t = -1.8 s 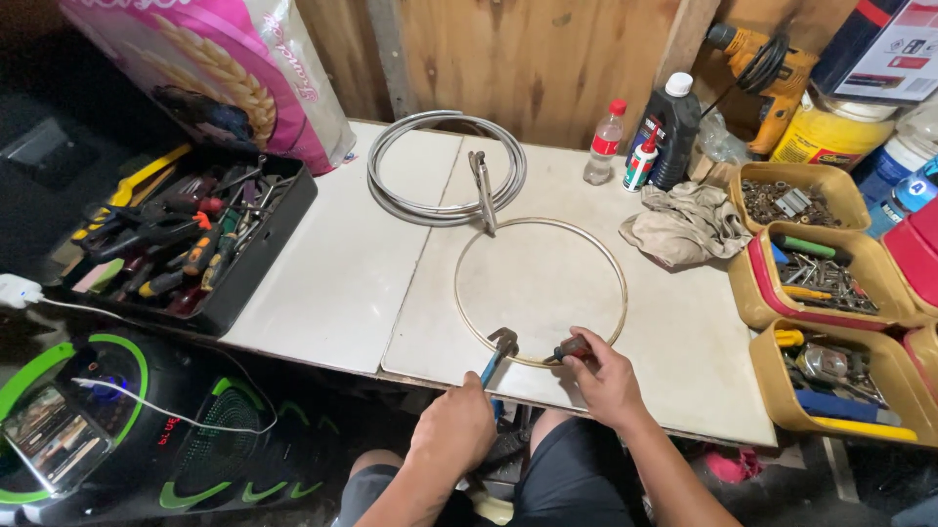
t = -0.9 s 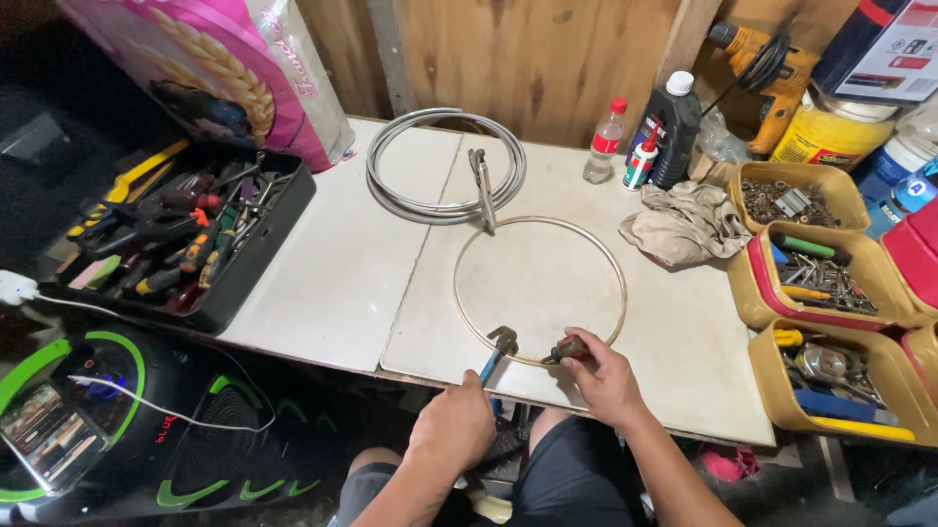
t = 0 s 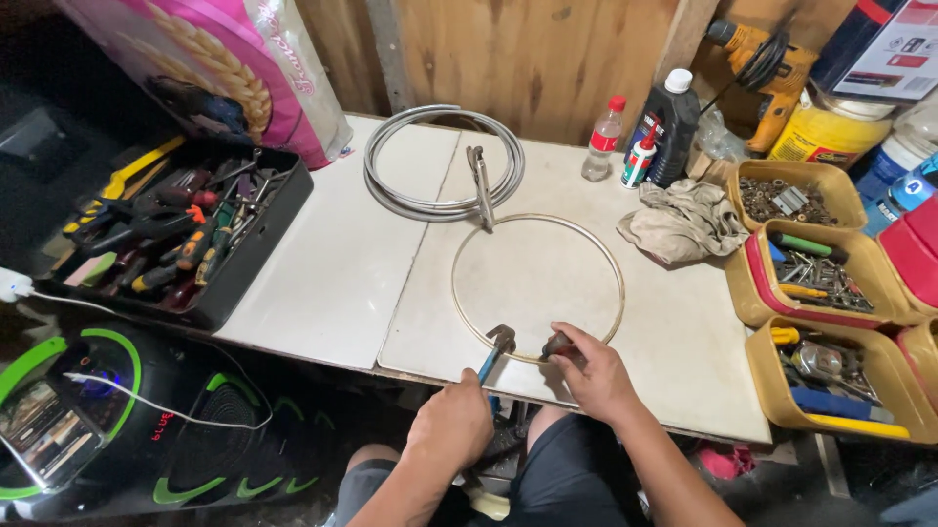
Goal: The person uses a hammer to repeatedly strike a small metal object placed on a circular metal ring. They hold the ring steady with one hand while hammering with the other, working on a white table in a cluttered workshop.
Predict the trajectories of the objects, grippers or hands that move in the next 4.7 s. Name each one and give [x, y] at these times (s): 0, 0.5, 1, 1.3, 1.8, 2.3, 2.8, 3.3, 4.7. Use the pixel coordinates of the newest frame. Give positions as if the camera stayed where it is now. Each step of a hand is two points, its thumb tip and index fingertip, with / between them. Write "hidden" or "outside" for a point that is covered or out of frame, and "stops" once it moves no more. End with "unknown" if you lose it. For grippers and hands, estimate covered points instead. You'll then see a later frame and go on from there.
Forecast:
blue-handled claw hammer: [485, 370] [489, 358] [537, 349] [519, 359] [526, 352] [514, 368] [472, 365] [477, 354] [479, 357]
left hand: [478, 396]/[470, 397] [492, 380]/[482, 362] [527, 388]/[523, 338] [511, 395]/[508, 350] [516, 390]/[512, 344] [506, 400]/[506, 355] [463, 391]/[463, 357] [447, 390]/[463, 351] [450, 396]/[465, 357]
right hand: [556, 357]/[554, 326] [541, 362]/[538, 338] [544, 365]/[540, 349] [539, 362]/[537, 349] [540, 364]/[539, 340] [538, 363]/[535, 353] [530, 350]/[539, 341] [585, 347]/[576, 346] [553, 350]/[561, 331]

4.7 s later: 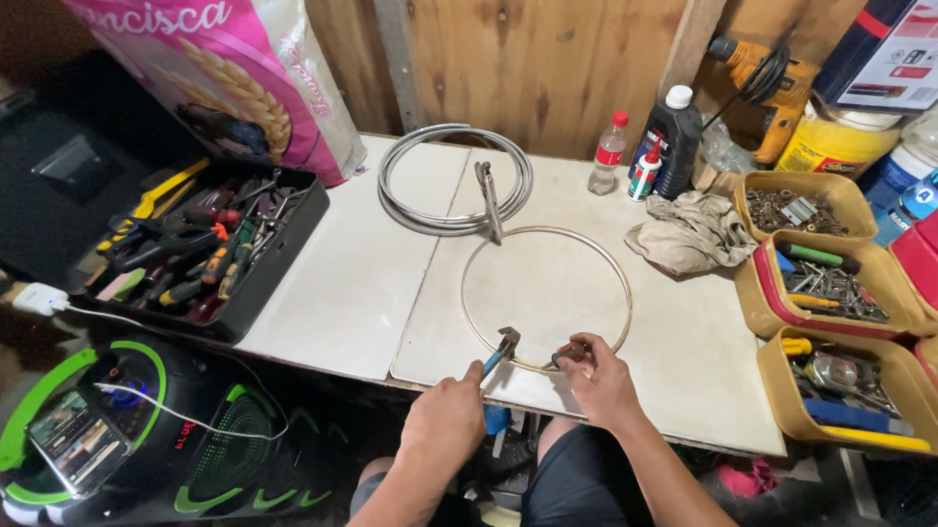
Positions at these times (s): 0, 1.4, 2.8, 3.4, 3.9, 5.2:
blue-handled claw hammer: [488, 367] [488, 370] [528, 338] [524, 372] [504, 362] [386, 290]
stubby red-handled screwdriver: [569, 353] [569, 351] [550, 357] [553, 357] [548, 355] [559, 359]
left hand: [460, 406]/[475, 368] [464, 402]/[475, 367] [519, 375]/[513, 329] [521, 400]/[519, 358] [499, 386]/[496, 353] [393, 336]/[362, 311]
right hand: [561, 361]/[570, 343] [561, 360]/[566, 342] [535, 371]/[541, 351] [534, 373]/[541, 361] [533, 376]/[538, 354] [548, 373]/[556, 351]

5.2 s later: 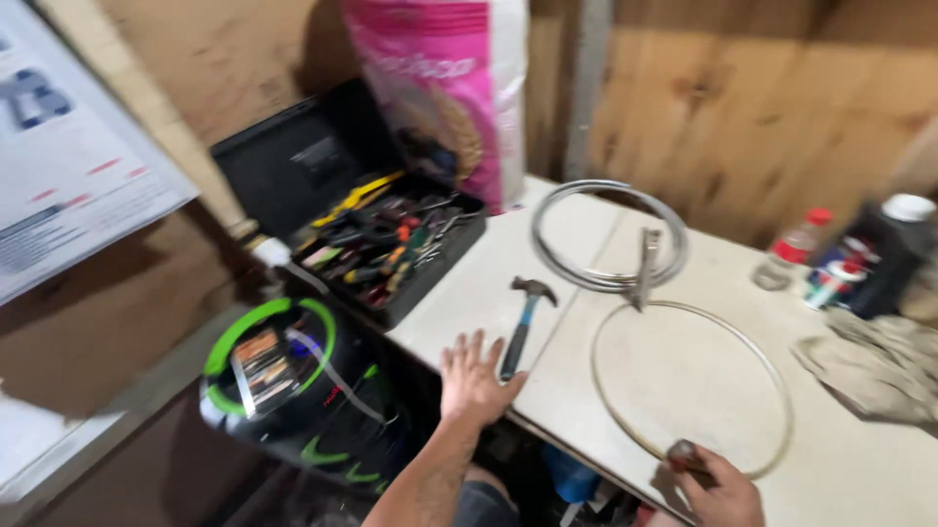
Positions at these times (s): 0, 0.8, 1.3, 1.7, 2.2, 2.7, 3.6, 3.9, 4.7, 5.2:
blue-handled claw hammer: [522, 325] [522, 325] [522, 325] [522, 325] [522, 325] [522, 325] [522, 325] [516, 329] [530, 388] [556, 401]
stubby red-handled screwdriver: [686, 458] [683, 459] [682, 462] [690, 464] [722, 466] [714, 460] [714, 449] stops
thin brass-colored metal ring: [690, 391] [690, 391] [690, 391] [686, 389] [685, 380] [682, 375] stops
steel locking pliers: [646, 268] [646, 268] [646, 268] [634, 275] [632, 268] stops
left hand: [526, 374]/[500, 340] [521, 375]/[497, 339] [599, 419]/[594, 381] [632, 445]/[618, 424] [637, 439]/[621, 421] [644, 437]/[627, 423] [547, 363]/[532, 328] [508, 370]/[498, 346] [526, 424]/[513, 420] [547, 439]/[534, 430]
right hand: [671, 469]/[684, 448] [665, 471]/[685, 453] [657, 465]/[671, 447] [672, 466]/[682, 450] [706, 464]/[723, 461] [707, 454]/[711, 447] [711, 447]/[726, 432] [705, 445]/[719, 429] stops

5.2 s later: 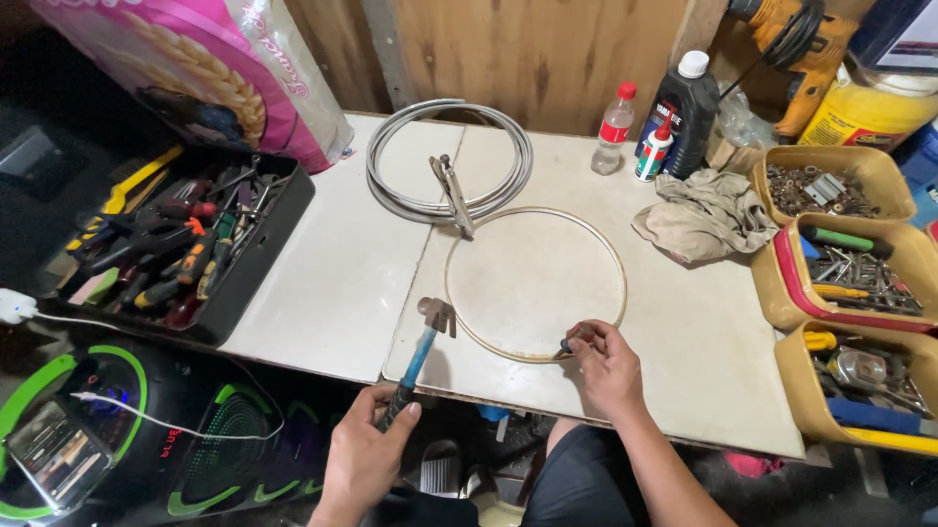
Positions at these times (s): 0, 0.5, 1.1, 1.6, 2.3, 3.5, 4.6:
blue-handled claw hammer: [416, 362] [429, 361] [433, 362] [435, 363] [518, 361] [525, 349] [507, 368]
left hand: [413, 406]/[403, 399] [426, 405]/[419, 397] [429, 406]/[422, 399] [430, 406]/[422, 397] [508, 413]/[497, 366] [507, 408]/[510, 355] [492, 416]/[495, 371]
right hand: [574, 341]/[579, 328] [566, 350]/[578, 326] [570, 346]/[579, 328] [567, 348]/[577, 329] [548, 362]/[556, 335] stops

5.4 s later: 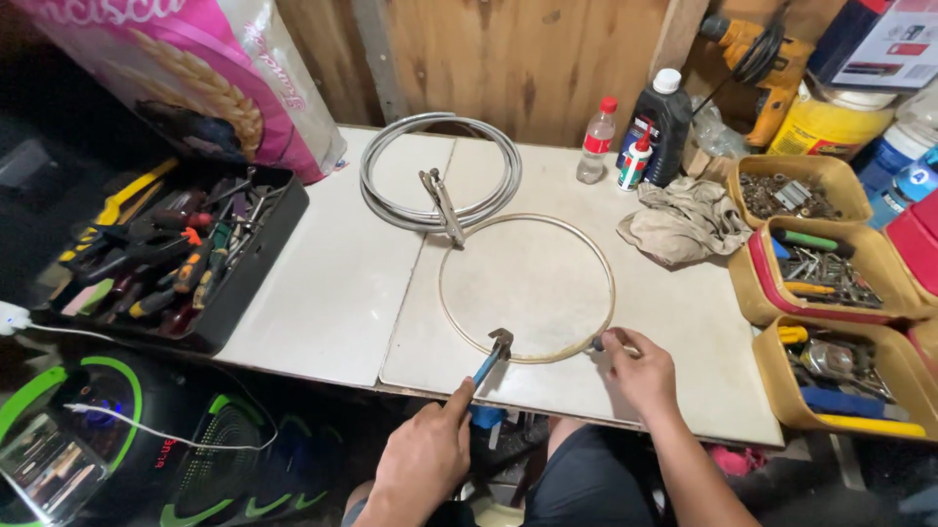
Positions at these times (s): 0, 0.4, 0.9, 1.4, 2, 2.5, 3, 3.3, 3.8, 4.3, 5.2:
blue-handled claw hammer: [481, 375] [483, 374] [483, 376] [484, 375] [484, 375] [512, 354] [517, 344] [517, 366] [504, 352] [467, 372] [467, 376]
stubby red-handled screwdriver: [604, 343] [562, 345] [565, 347] [565, 346] [551, 342] [549, 345] [546, 346] [546, 350] [545, 348] [540, 349] [568, 346]
left hand: [467, 422]/[467, 379] [469, 424]/[469, 381] [469, 425]/[469, 382] [468, 427]/[469, 383] [471, 424]/[470, 382] [494, 407]/[501, 362] [503, 394]/[502, 347] [502, 415]/[503, 372] [491, 403]/[489, 363] [456, 419]/[453, 383] [457, 426]/[456, 387]
right hand: [609, 335]/[607, 335] [561, 340]/[561, 337] [564, 344]/[567, 339] [557, 348]/[560, 343] [538, 358]/[547, 335] [532, 362]/[539, 338] [533, 363]/[538, 343] [529, 369]/[536, 347] [529, 369]/[537, 348] [527, 368]/[537, 342] [571, 338]/[571, 335]

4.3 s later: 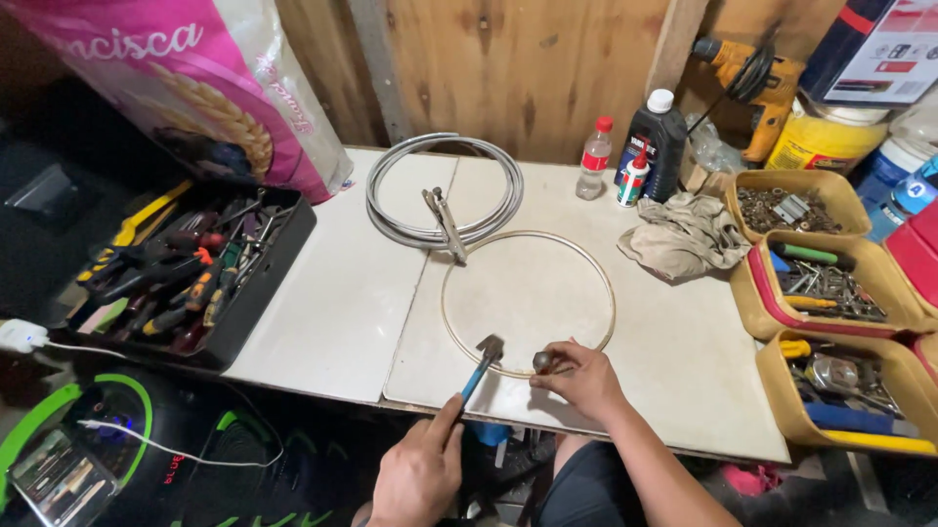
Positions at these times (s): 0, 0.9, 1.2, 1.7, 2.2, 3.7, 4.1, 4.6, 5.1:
blue-handled claw hammer: [471, 386] [471, 390] [471, 390] [473, 390] [471, 391] [513, 368] [539, 369] [517, 378] [514, 380]
stubby red-handled screwdriver: [544, 363] [571, 361] [560, 362] [559, 362] [560, 364] [556, 359] [566, 364] [549, 365] [548, 365]
left hand: [460, 433]/[457, 397] [461, 440]/[460, 401] [462, 439]/[460, 401] [462, 441]/[461, 403] [462, 441]/[461, 403] [498, 423]/[498, 377] [517, 427]/[522, 382] [499, 438]/[503, 388] [497, 428]/[497, 389]
right hand: [531, 382]/[540, 357] [574, 352]/[575, 349] [560, 354]/[562, 354] [559, 355]/[562, 355] [561, 357]/[561, 357] [536, 372]/[548, 362] [542, 372]/[548, 359] [532, 372]/[555, 374] [530, 375]/[545, 371]

